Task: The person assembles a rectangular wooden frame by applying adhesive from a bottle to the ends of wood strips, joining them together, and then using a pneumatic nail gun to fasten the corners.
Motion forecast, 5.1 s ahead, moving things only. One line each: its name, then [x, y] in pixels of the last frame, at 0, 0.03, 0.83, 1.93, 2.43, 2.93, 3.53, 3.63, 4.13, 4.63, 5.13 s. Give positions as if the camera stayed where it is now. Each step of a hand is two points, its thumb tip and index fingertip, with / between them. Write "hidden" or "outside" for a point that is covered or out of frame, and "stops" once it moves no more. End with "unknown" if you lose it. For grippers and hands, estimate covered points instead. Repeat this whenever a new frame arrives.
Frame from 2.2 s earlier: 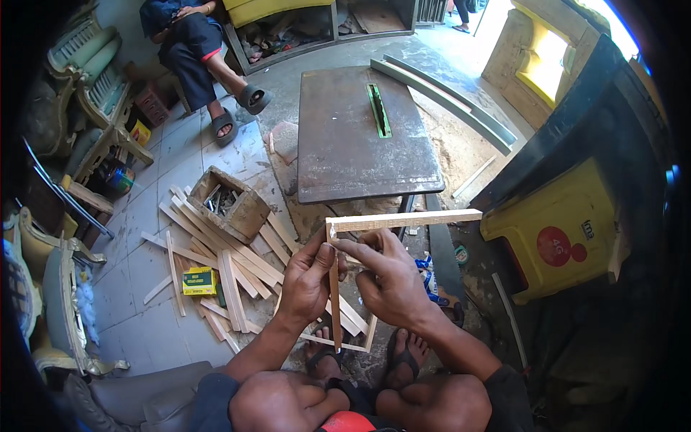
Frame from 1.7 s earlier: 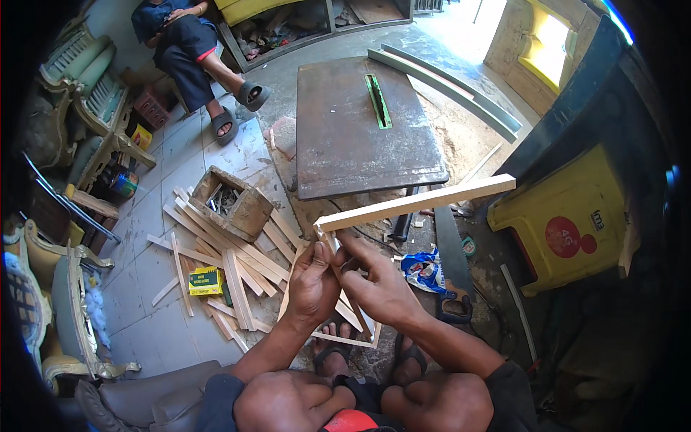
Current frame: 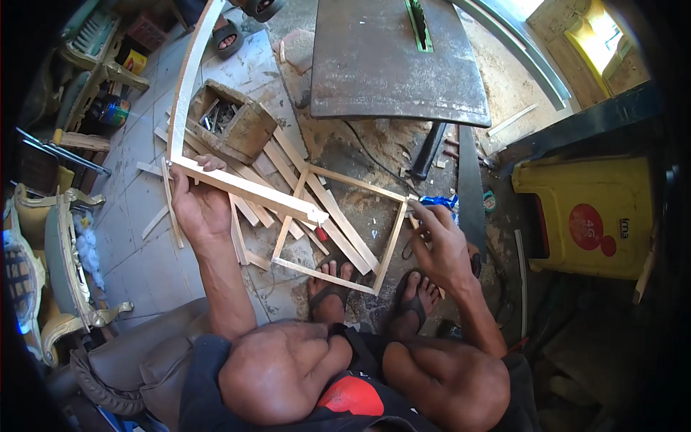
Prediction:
L-shaped wooden frame piece: [221, 181] [222, 187] [180, 244] [163, 253] [170, 256] [202, 217] [233, 202] [234, 201] [232, 201] [233, 260] [237, 268]
wood strip: hidden hidden hidden hidden [316, 127] [285, 123] [299, 175] [298, 174] [295, 177] [271, 188] [261, 195]
left hand: [172, 166]/[188, 152] [170, 171]/[186, 157] [115, 237]/[114, 217] [115, 271]/[110, 246] [136, 241]/[146, 214] [203, 199]/[219, 183] [237, 197]/[252, 186] [237, 198]/[252, 185] [240, 198]/[254, 190] [200, 213]/[223, 205] [198, 219]/[223, 214]
right hand: [415, 238]/[410, 209] [407, 240]/[401, 211] [428, 259]/[434, 248] [243, 239]/[251, 237] [330, 167]/[331, 157] [340, 160]/[311, 111] [343, 193]/[332, 167] [342, 192]/[332, 166] [336, 196]/[326, 170] [289, 201]/[284, 187] [292, 203]/[290, 192]

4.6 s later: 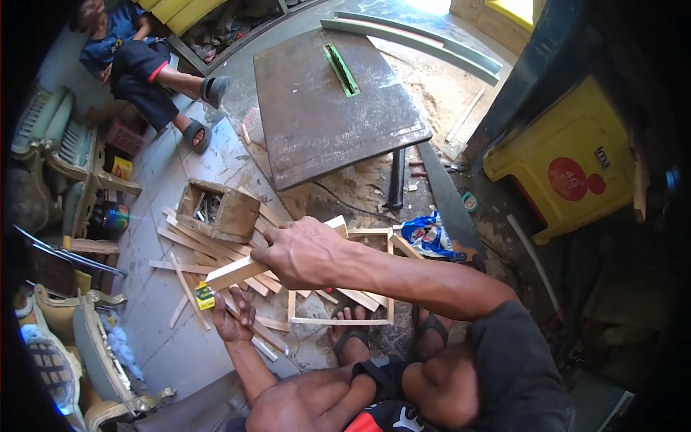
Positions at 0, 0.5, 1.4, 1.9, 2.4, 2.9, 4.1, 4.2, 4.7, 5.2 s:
L-shaped wooden frame piece: [250, 327] [256, 333] [233, 302] [232, 280] [255, 257] [253, 251] [283, 280] [281, 280] [263, 280] [264, 287]
wood strip: [259, 259] [252, 267] [326, 312] [336, 261] [339, 245] [336, 234] [348, 255] [345, 257] [350, 252] [351, 252]
left hand: [212, 294]/[230, 283] [212, 299]/[232, 290] [180, 270]/[197, 256] [181, 280]/[186, 267] [207, 267]/[207, 257] [208, 257]/[207, 248] [262, 291]/[281, 290] [288, 294]/[291, 297] [344, 263]/[333, 241] [347, 261]/[335, 241]
right hand: [275, 266]/[270, 255] [277, 267]/[275, 258] [349, 299]/[335, 291] [348, 277]/[341, 253] [343, 258]/[337, 237] [336, 249]/[331, 224] [350, 268]/[341, 247] stops

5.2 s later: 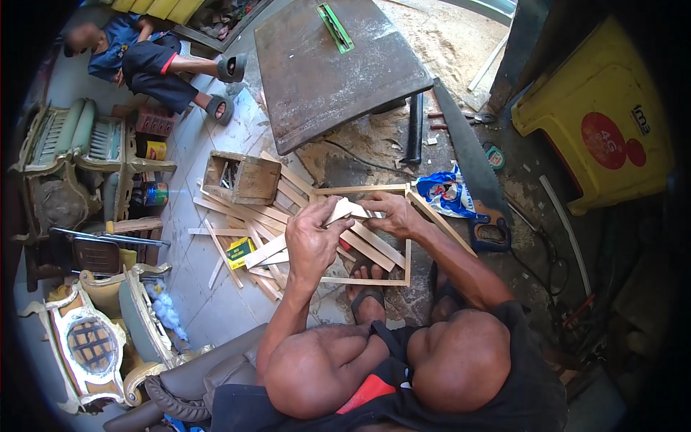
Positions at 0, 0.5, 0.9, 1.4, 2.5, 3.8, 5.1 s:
L-shaped wooden frame piece: [273, 247] [273, 250] [278, 246] [281, 243] [290, 244] [292, 246] [291, 254]
pneumatic nail gun: hidden hidden hidden hidden [391, 187] [387, 197] [382, 205]
left hand: [349, 221]/[337, 200] [351, 222]/[339, 202] [352, 224]/[343, 202] [357, 227]/[348, 203] [363, 229]/[354, 203] [375, 231]/[362, 214] [367, 231]/[353, 218]
right hand: [368, 225]/[356, 205] [367, 225]/[355, 205] [394, 234]/[385, 204] [462, 309]/[468, 295] [405, 210]/[424, 193] [401, 216]/[421, 200] [400, 222]/[415, 202]

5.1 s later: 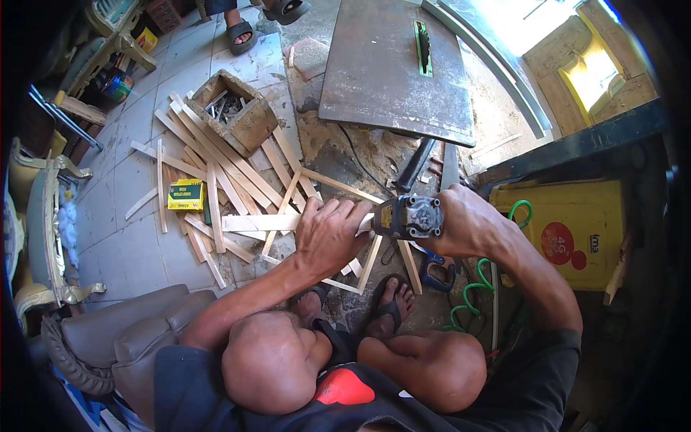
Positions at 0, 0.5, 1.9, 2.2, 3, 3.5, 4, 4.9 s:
L-shaped wooden frame piece: [275, 222] [274, 223] [272, 221] [271, 221] [273, 222] [272, 222] [236, 223] [293, 202]
pneumatic nail gun: [410, 217] [410, 219] [411, 214] [411, 214] [407, 212] [407, 213] [441, 294] hidden
left hand: [367, 231]/[363, 215] [368, 235]/[369, 212] [368, 233]/[369, 211] [368, 232]/[368, 211] [366, 234]/[367, 208] [363, 237]/[366, 205] [341, 208]/[332, 173] [334, 156]/[346, 138]
right hand: [424, 238]/[438, 227] [425, 241]/[440, 230] [423, 233]/[442, 222] [422, 231]/[443, 219] [424, 230]/[438, 218] [423, 236]/[435, 222] [423, 316]/[422, 307] [424, 221]/[427, 194]

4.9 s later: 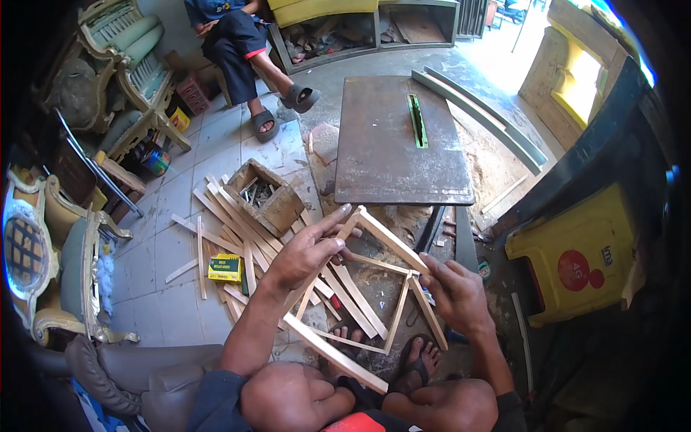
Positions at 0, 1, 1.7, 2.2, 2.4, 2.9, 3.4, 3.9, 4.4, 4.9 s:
L-shaped wooden frame piece: [315, 272] [357, 267] [354, 248] [354, 238] [326, 267] [362, 276] [359, 282] [347, 281] [331, 188] [330, 197]
wood strip: [394, 240] [458, 280] [428, 211] [429, 205] [376, 170] [390, 159] [318, 165] [351, 161] [399, 138] [396, 141]
left hand: [344, 234]/[355, 217] [357, 263]/[363, 246] [352, 257]/[364, 242] [354, 256]/[365, 241] [315, 237]/[332, 228] [349, 243]/[375, 242] [348, 246]/[373, 248] [331, 243]/[352, 243] [341, 149]/[333, 158] [339, 156]/[335, 163]
right hand: [428, 279]/[427, 255] [396, 253]/[387, 232] [366, 255]/[369, 228] [373, 298]/[360, 271] [498, 287]/[488, 257] [394, 245]/[385, 223] [382, 251]/[379, 219] [398, 260]/[388, 245] [476, 227]/[473, 219] [478, 201]/[481, 190]

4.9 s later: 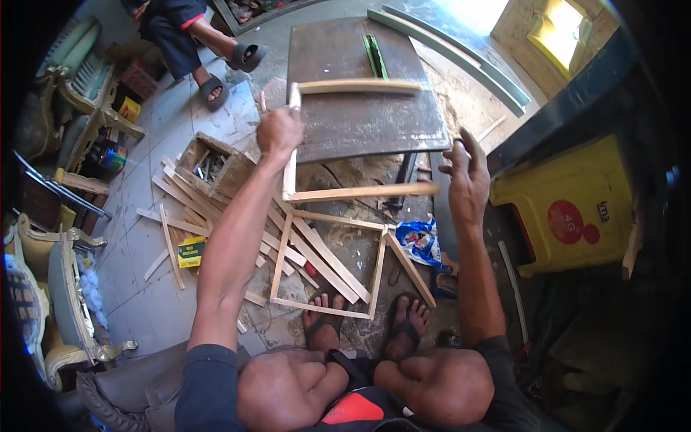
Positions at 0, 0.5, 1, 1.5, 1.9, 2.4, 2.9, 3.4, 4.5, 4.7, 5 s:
L-shaped wooden frame piece: [290, 157] [312, 241] [326, 249] [329, 249] [329, 248] [332, 251] [336, 260] [337, 265] [332, 258] [335, 258] [340, 258]
wood strip: [358, 86] [285, 166] [288, 203] [287, 209] [290, 213] [303, 212] [328, 219] [331, 222] [310, 225] [302, 225] [309, 228]
wood strip: [410, 269] [410, 269] [415, 278] [427, 241] [406, 283] [406, 283] [406, 283] [406, 283] [406, 283] [394, 254] [400, 231]
blue glue bottle: hidden hidden hidden hidden hidden [442, 215] [381, 209] [366, 224] [402, 211] [405, 250] [416, 233]
blue and white plastic bag: [419, 242] [419, 242] [419, 242] [419, 242] [417, 238] [437, 249] [386, 282] [386, 282] [386, 282] hidden hidden
left hand: [294, 111]/[292, 119] [287, 231]/[277, 227] [299, 204]/[293, 196] [300, 206]/[297, 191] [302, 213]/[301, 198] [318, 217]/[314, 196] [342, 227]/[336, 202] [345, 232]/[341, 206] [324, 234]/[322, 209] [318, 232]/[315, 210] [330, 231]/[324, 208]
right hand: [459, 149]/[462, 135] [394, 240]/[406, 203] [406, 273]/[417, 233] [425, 258]/[435, 236] [418, 246]/[433, 224] [438, 214]/[434, 205] [361, 221]/[377, 209] [358, 235]/[376, 222] [401, 225]/[411, 219] [403, 263]/[415, 252] [407, 250]/[420, 235]

